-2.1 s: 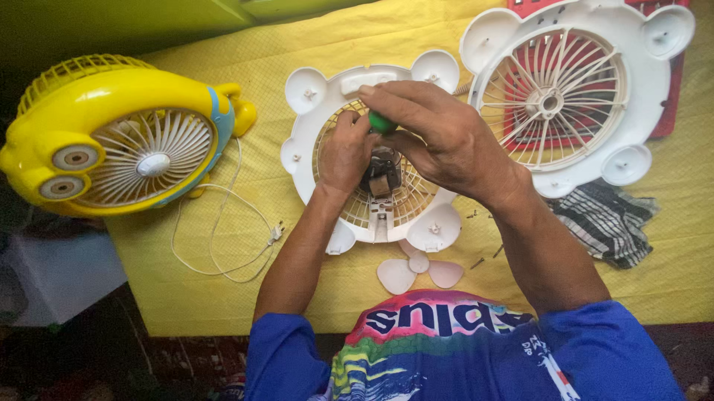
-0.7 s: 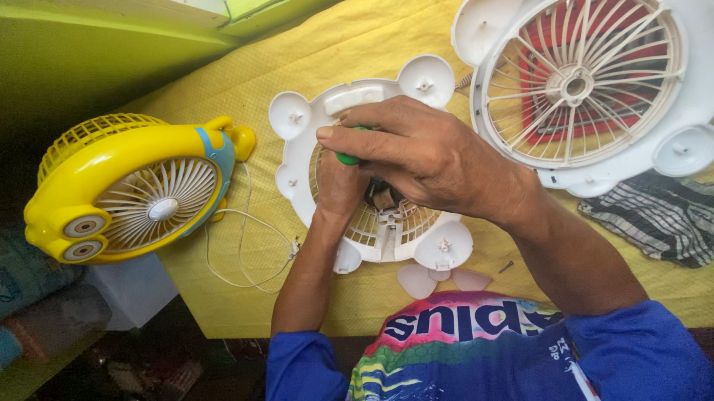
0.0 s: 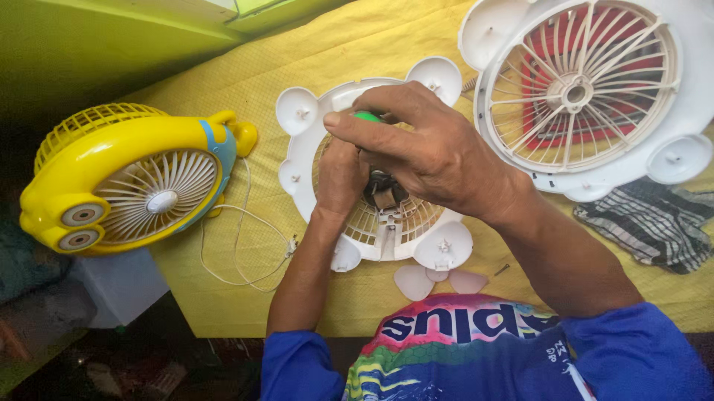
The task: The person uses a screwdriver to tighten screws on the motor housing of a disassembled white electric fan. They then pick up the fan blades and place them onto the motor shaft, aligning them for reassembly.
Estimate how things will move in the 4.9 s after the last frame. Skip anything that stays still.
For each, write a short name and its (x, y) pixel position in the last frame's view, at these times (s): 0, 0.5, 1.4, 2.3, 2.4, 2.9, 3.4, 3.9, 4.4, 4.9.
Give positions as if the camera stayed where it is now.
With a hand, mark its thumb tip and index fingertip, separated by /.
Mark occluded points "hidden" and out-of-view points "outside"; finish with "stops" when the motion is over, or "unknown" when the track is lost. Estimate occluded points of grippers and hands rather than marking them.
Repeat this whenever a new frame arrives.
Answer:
green and grey screwdriver: (367, 120) (354, 149) (358, 154) (368, 165) (367, 164) (412, 166) (475, 170) (463, 167) (466, 162) (445, 148)
small black fan motor: (383, 187) (381, 185) (380, 182) (389, 181) (389, 181) (386, 184) (377, 182) (368, 175) (370, 165) (367, 165)
left hand: (369, 147)/(365, 122) (375, 148)/(368, 133) (366, 145)/(362, 143) (365, 147)/(369, 144) (366, 146)/(369, 143) (366, 146)/(370, 146) (370, 157)/(373, 135) (364, 149)/(364, 120) stops
right hand: (365, 150)/(331, 119) (351, 167)/(326, 122) (364, 163)/(344, 132) (377, 154)/(379, 124) (381, 157)/(380, 124) (443, 172)/(464, 139) (512, 178)/(550, 148) (494, 189)/(523, 159) (498, 187)/(531, 158) (469, 184)/(506, 160)

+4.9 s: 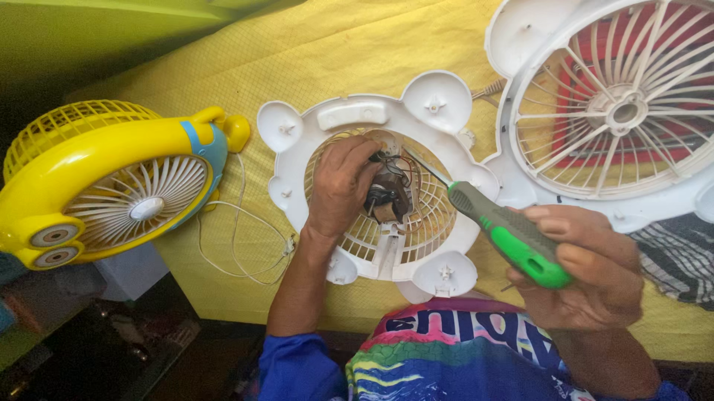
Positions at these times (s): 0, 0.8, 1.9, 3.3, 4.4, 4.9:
green and grey screwdriver: (483, 215) (460, 222) (456, 222) stops
right hand: (511, 265)/(565, 250) (473, 272)/(516, 253) (467, 268)/(507, 250) (475, 270)/(506, 251) (472, 267)/(507, 251) (467, 268)/(504, 253)

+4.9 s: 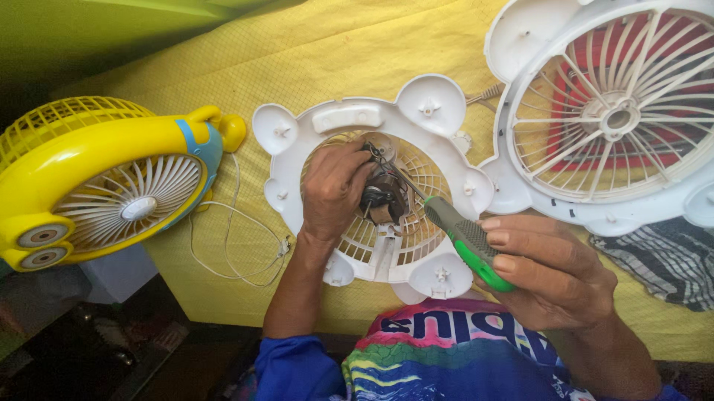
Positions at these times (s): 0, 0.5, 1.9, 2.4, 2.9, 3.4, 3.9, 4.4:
left hand: (372, 165)/(367, 154) (372, 168)/(365, 143) (375, 165)/(370, 144) (373, 165)/(374, 146) (373, 163)/(375, 148) (375, 161)/(376, 145) (374, 160)/(376, 144) (370, 165)/(371, 140)

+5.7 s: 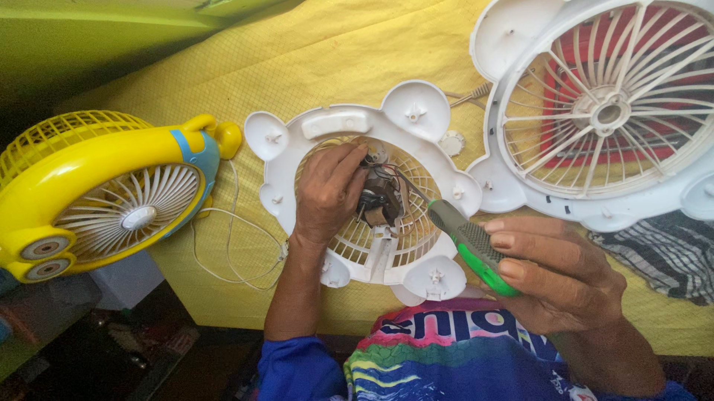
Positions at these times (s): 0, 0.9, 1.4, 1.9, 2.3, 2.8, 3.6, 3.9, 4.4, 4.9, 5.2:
green and grey screwdriver: (456, 228) (442, 223) (447, 227) (444, 226) (447, 227) (445, 224) (453, 212) (431, 210) (408, 208) stops
small black fan motor: (377, 196) (379, 193) (381, 194) (380, 193) (382, 192) (380, 193) (384, 198) (386, 200) (390, 201) stops
left hand: (364, 170)/(364, 147) (365, 172)/(362, 149) (368, 173)/(362, 151) (366, 175)/(360, 151) (372, 165)/(371, 147) (372, 160)/(373, 140) (378, 165)/(380, 144) (375, 163)/(386, 143) (379, 161)/(390, 144) stops
right hand: (465, 274)/(510, 260) (471, 272)/(487, 263) (476, 277)/(494, 266) (478, 279)/(490, 266) (476, 278)/(490, 266) (470, 268)/(489, 259) (485, 251)/(519, 234) (459, 235)/(477, 215) (441, 233)/(443, 207) (444, 226)/(447, 199) (441, 225)/(444, 197)

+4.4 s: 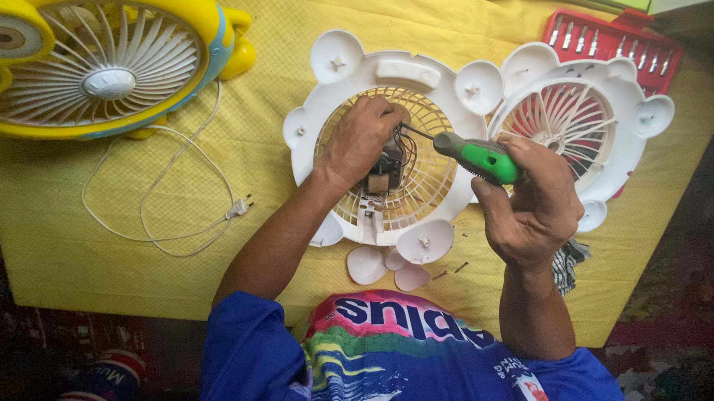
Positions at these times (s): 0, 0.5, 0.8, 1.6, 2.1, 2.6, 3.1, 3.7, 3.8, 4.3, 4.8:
green and grey screwdriver: (463, 151) (465, 148) (466, 147) (473, 110) (471, 114) (461, 123) (472, 122) (461, 129) (463, 138) (453, 146) (456, 148)
small black fan motor: (383, 166) (384, 164) (385, 164) (390, 166) (391, 164) (391, 164) (391, 163) (394, 161) (396, 159) (401, 155) (403, 152)
left hand: (385, 126)/(405, 113) (389, 126)/(406, 114) (389, 127)/(407, 114) (394, 132)/(415, 116) (399, 131)/(414, 116) (394, 130)/(409, 113) (391, 128)/(409, 112) (395, 117)/(411, 111) (395, 115)/(409, 114) (401, 109)/(407, 111) (401, 105)/(410, 106)
right hand: (477, 180)/(515, 148) (480, 175)/(518, 142) (480, 173)/(518, 139) (461, 124)/(496, 81) (462, 135)/(496, 87) (457, 139)/(474, 94) (472, 129)/(505, 87) (471, 135)/(504, 87) (489, 133)/(515, 88) (470, 138)/(494, 93) (463, 141)/(495, 106)

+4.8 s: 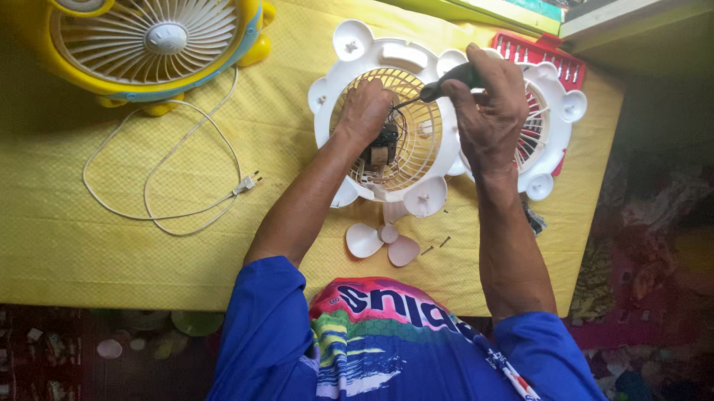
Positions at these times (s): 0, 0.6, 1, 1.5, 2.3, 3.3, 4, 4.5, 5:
right hand: (448, 82)/(470, 48) (454, 75)/(467, 37) (441, 70)/(467, 34) (447, 78)/(470, 48) (453, 83)/(483, 35) (441, 71)/(464, 43) (434, 83)/(468, 29) (435, 65)/(467, 47) (436, 65)/(465, 33)

